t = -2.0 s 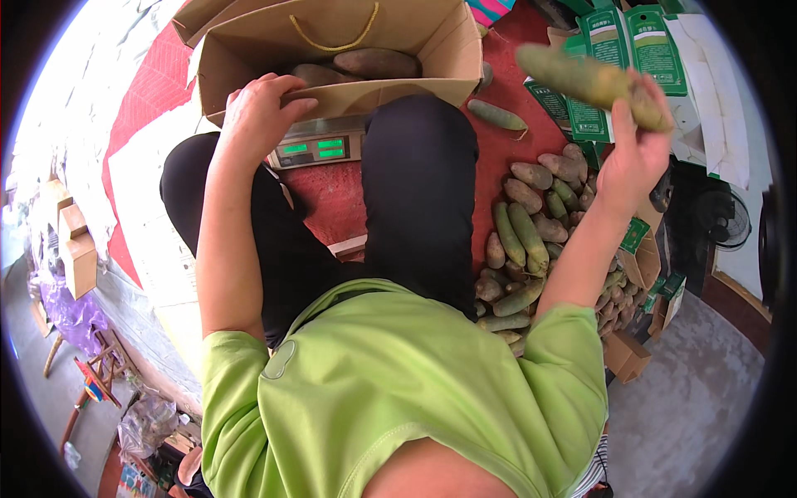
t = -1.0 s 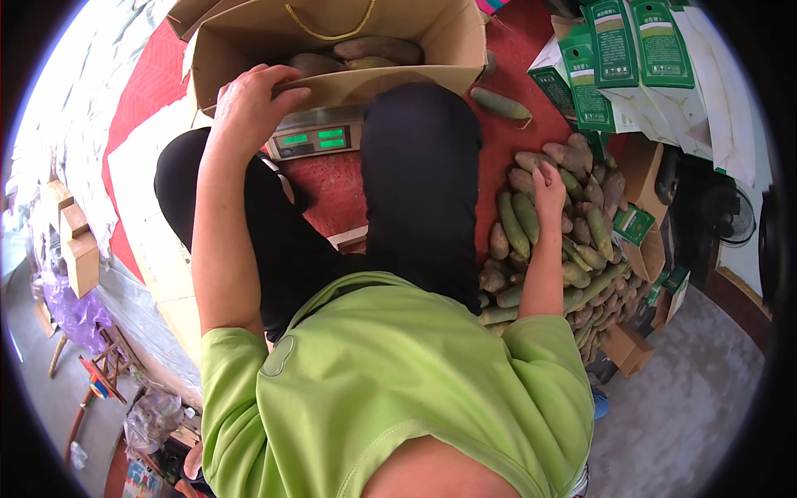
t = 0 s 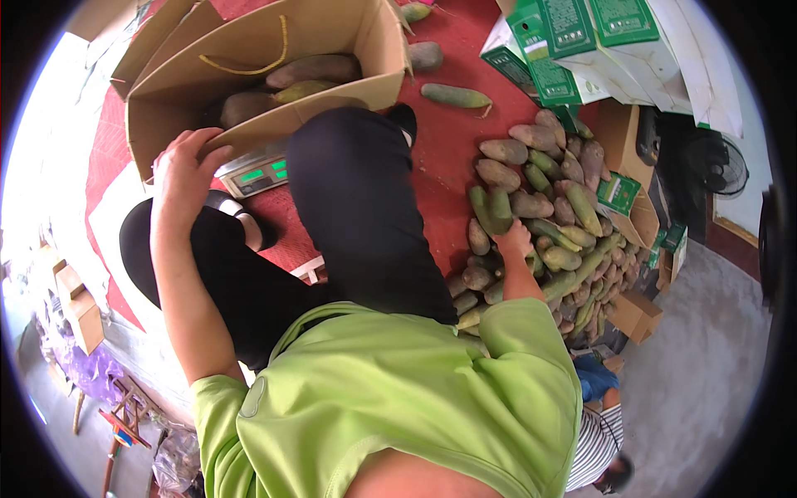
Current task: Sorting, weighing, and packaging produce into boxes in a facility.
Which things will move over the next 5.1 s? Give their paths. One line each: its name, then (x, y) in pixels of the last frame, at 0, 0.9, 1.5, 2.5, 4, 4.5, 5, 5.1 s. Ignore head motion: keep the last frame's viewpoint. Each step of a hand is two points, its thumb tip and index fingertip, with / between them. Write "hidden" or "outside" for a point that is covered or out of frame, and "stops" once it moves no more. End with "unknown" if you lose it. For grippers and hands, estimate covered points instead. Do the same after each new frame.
thick green radish: (501, 209) (304, 1) (275, 68) stops
pale green radish: (482, 212) (482, 212) (482, 212) (482, 212) (491, 169) (502, 18) (306, 91) (306, 91)
left hand: (223, 148)/(217, 134) (224, 145)/(225, 136) (227, 140)/(224, 129) (216, 122)/(211, 111) (167, 125)/(166, 116) (164, 121)/(166, 112) (139, 128)/(138, 120) (124, 135)/(122, 127)
right hand: (497, 237)/(517, 223) (346, 26)/outside (466, 112)/(471, 96) (447, 214)/(451, 209) (482, 174)/(500, 157) (545, 47)/(587, 24) (436, 49)/(445, 43) (434, 45)/(443, 44)

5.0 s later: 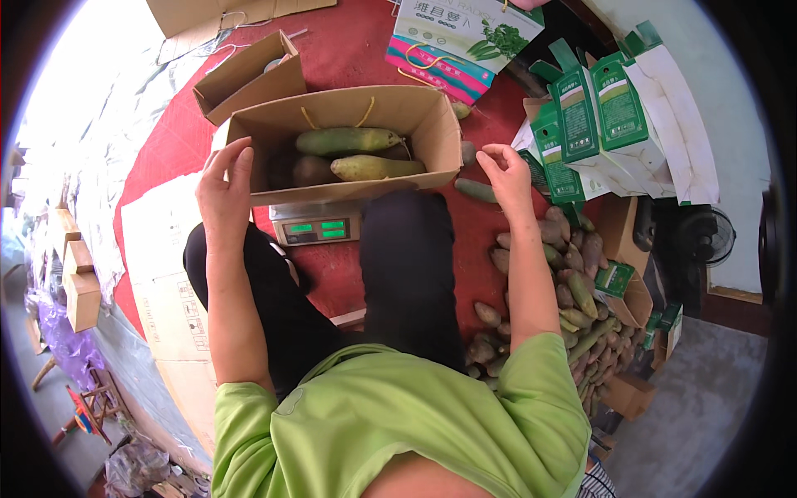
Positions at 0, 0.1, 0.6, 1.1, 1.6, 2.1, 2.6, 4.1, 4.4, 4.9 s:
cardboard gift box with yellow handles: (345, 144) (345, 144) (345, 143) (298, 142) (171, 276) (216, 358) (223, 336) hidden hidden hidden
green and white cardboard gift box: (650, 118) (650, 118) (650, 118) (650, 118) (650, 118) (650, 118) (650, 118) (650, 118) (653, 92) (655, 97)
left hand: (248, 150)/(245, 142) (231, 149)/(227, 141) (245, 158)/(228, 173) (201, 187)/(194, 199) (139, 348)/(139, 351) (200, 414)/(202, 421) (188, 306)/(173, 294) (196, 229)/(187, 217) (191, 218)/(185, 211) (197, 186)/(189, 179)
right hand: (480, 155)/(486, 150) (479, 152)/(484, 151) (443, 134)/(458, 139) (410, 103)/(410, 104) (206, 208)/(208, 203) (228, 315)/(227, 307) (252, 158)/(259, 154) (663, 146)/(666, 142) (693, 170)/(685, 166) (683, 146)/(678, 154)

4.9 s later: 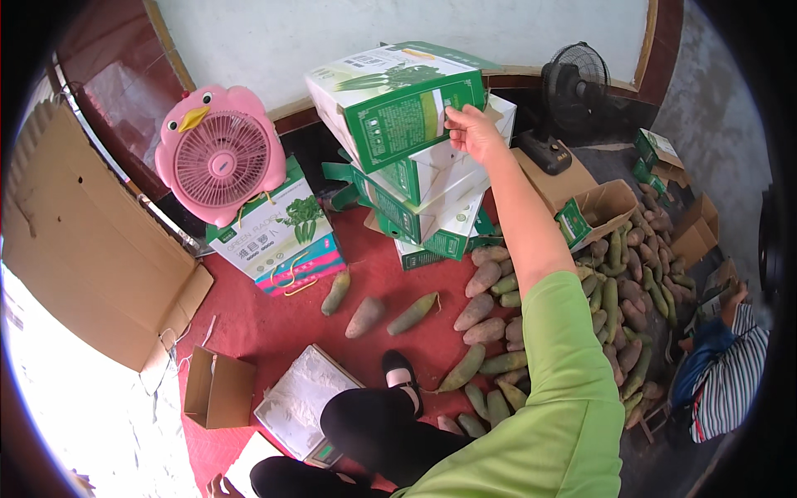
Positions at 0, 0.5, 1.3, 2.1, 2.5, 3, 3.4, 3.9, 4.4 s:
green and white cardboard gift box: (398, 106) (374, 133) (217, 379) (257, 402) (253, 412) (262, 410) (260, 411) (270, 402) (268, 404)
left hand: (225, 479)/(220, 476) (221, 446)/(215, 439) (211, 440)/(196, 429) (254, 443)/(253, 437) (266, 450)/(265, 440) (263, 457)/(265, 442) (255, 454)/(259, 442) (258, 458)/(260, 443) (262, 460)/(264, 444)
right hand: (447, 107)/(456, 115) (422, 113)/(425, 106) (249, 376)/(237, 363) (324, 356)/(321, 348) (287, 363)/(283, 325) (302, 332)/(289, 308) (321, 316)/(320, 312) (464, 397)/(465, 392) (446, 403)/(442, 396)

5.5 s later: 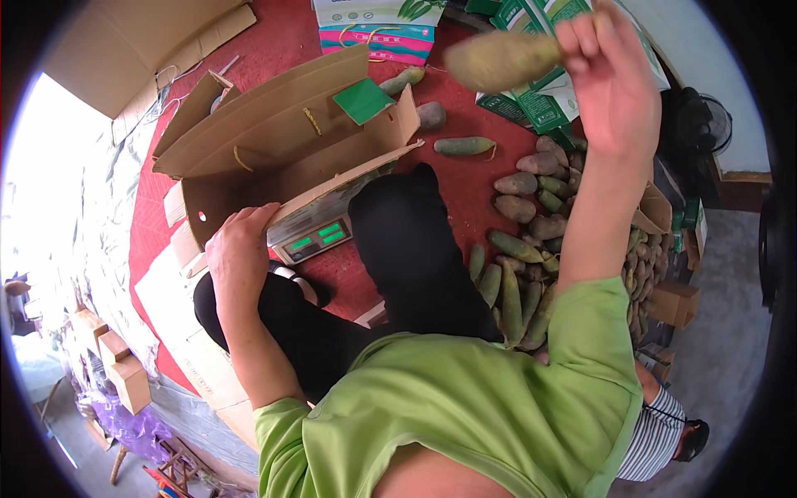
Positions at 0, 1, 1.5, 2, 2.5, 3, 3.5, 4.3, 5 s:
green and white cardboard gift box: (286, 159) (307, 149) (296, 153) (293, 157) (283, 165) (275, 160) (306, 151) (295, 160) (289, 170)
green radish with thin root: (501, 60) hidden hidden (358, 165) stops
long green radish: (511, 303) (511, 303) (511, 303) (505, 280) (524, 128) (299, 133) (324, 161) stops
green radish with pale tip: (489, 285) (489, 285) (489, 285) (489, 285) (489, 285) (489, 285) (489, 285) (481, 267) (389, 74)
right hand: (611, 24)/(590, 4) (488, 160)/(484, 151) (491, 282)/(504, 270) (497, 269)/(505, 248) (539, 142)/(559, 112) (301, 126)/(313, 93) (494, 176)/(497, 169) (475, 264)/(489, 247) (400, 53)/outside

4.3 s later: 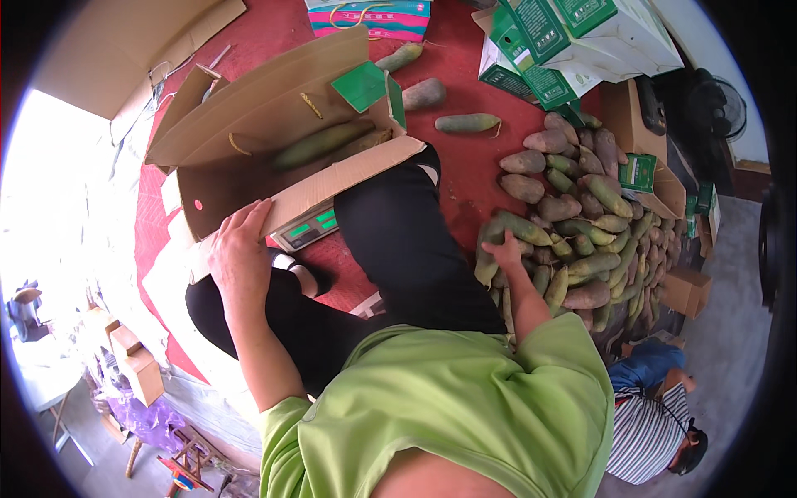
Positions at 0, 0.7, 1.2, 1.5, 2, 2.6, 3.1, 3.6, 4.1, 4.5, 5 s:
green and white cardboard gift box: (280, 147) (274, 157) (275, 147) (282, 146) (288, 138) (290, 148) (280, 153) (259, 162) (282, 150) (297, 135) (289, 132)
green radish with pale tip: (489, 250) (334, 48) (284, 176) (284, 176) (284, 176) (284, 176) (284, 176) hidden hidden hidden hidden
dark green radish: (484, 253) (484, 253) (484, 253) (484, 253) (484, 253) (473, 243) (497, 119) (230, 162) (259, 171) stops
left hand: (255, 229)/(265, 200) (252, 225)/(266, 199) (253, 227)/(266, 197) (246, 228)/(263, 197) (254, 228)/(267, 196) (256, 235)/(266, 203) (258, 233)/(267, 202) (260, 229)/(268, 203) (251, 229)/(268, 196) (252, 217)/(267, 188) (240, 221)/(254, 193)
right hand: (483, 247)/(498, 230) (352, 20)/outside (245, 169)/(242, 133) (459, 90)/(454, 70) (490, 252)/(501, 242) (467, 263)/(486, 247) (496, 141)/(512, 110) (275, 164)/(235, 125) (393, 88)/(390, 57) (523, 230)/(526, 225) (539, 268)/(546, 259)

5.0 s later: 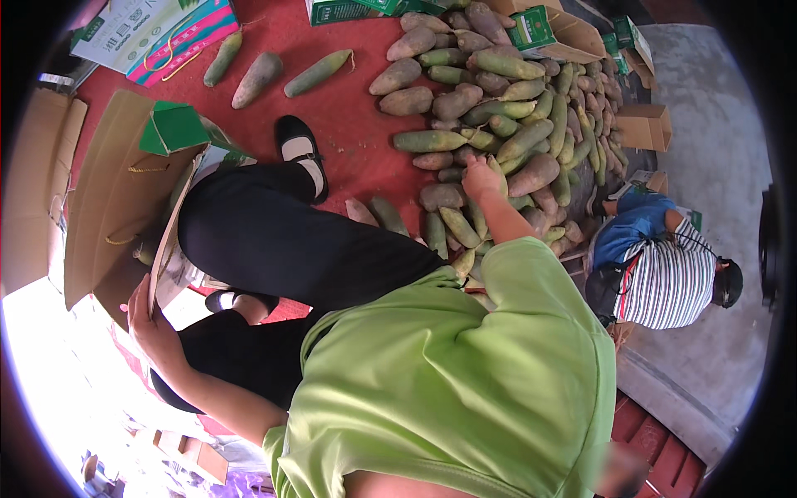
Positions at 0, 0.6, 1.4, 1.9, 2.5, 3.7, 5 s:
green and white cardboard gift box: (139, 205) (135, 204) (134, 223) (136, 225) (135, 217) (139, 231) (131, 209)
long tapered green radish: (497, 181) (481, 183) (240, 22) (174, 180) stops
long green radish: hidden hidden hidden hidden (463, 210) (128, 101) (178, 211)
right hand: (468, 170)/(471, 158) (452, 201)/(451, 183) outside (242, 85)/(240, 57) (440, 196)/(441, 171) unknown

